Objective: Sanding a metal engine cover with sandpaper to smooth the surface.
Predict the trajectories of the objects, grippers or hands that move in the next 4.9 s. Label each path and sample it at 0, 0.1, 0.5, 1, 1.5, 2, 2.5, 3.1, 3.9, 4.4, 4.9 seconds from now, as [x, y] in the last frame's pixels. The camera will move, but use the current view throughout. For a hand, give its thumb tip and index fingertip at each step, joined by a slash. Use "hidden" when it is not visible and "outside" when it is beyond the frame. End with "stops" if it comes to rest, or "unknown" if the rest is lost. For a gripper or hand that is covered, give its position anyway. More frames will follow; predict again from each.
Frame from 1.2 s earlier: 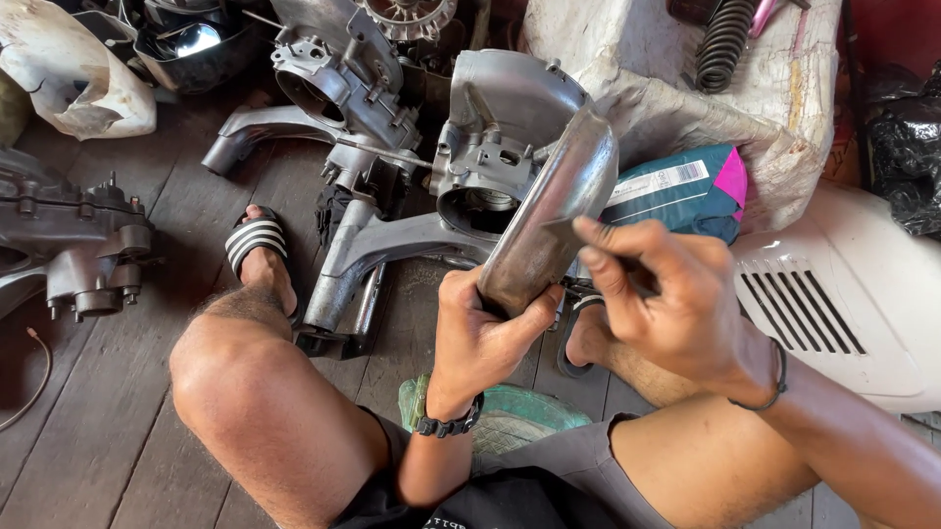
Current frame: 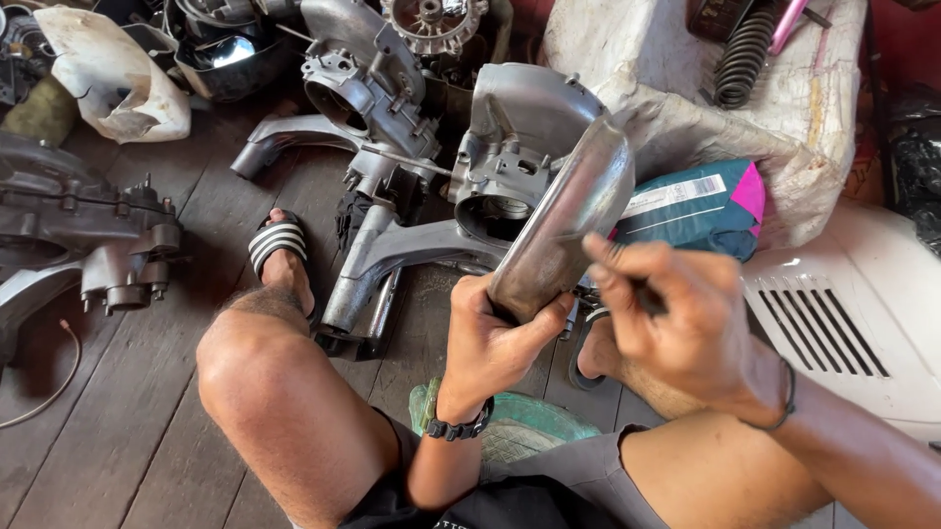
small dark sandpaper piece: [588, 251] [571, 281] [586, 246] [590, 243] [580, 241] [586, 247] [580, 243] [561, 278] [584, 271] stops
left hand: [560, 305]/[552, 309] [561, 305]/[552, 309] [567, 303]/[554, 310] [568, 305]/[554, 315] [559, 306]/[545, 314] [561, 311]/[549, 316] [564, 309]/[549, 317] [562, 311]/[551, 314] [579, 313]/[568, 312] [572, 316]/[561, 320] [573, 319]/[565, 320]
right hand: [586, 287]/[585, 267] [583, 293]/[580, 272] [594, 285]/[599, 268] [601, 274]/[608, 262] [596, 268]/[596, 254] [597, 276]/[596, 256] [594, 276]/[588, 253] [590, 286]/[580, 270] [605, 286]/[602, 270] [604, 296]/[590, 273] [607, 302]/[597, 285]

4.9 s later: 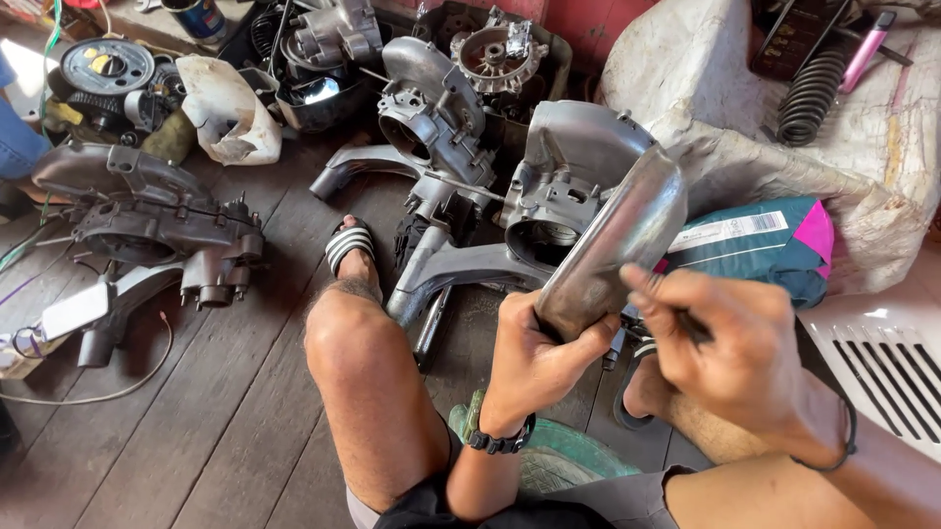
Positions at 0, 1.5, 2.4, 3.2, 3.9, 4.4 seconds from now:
small dark sandpaper piece: [617, 282] [625, 272] [628, 281] [613, 294] [607, 306] [607, 306]
left hand: [608, 326]/[601, 327] [606, 332]/[588, 339] [605, 337]/[586, 346] [608, 336]/[586, 346] [608, 334]/[593, 342] [607, 336]/[598, 334]
right hand: [643, 313]/[632, 295] [642, 299]/[638, 290] [651, 304]/[652, 284] [640, 319]/[621, 293] [637, 325]/[622, 297] [633, 322]/[628, 301]

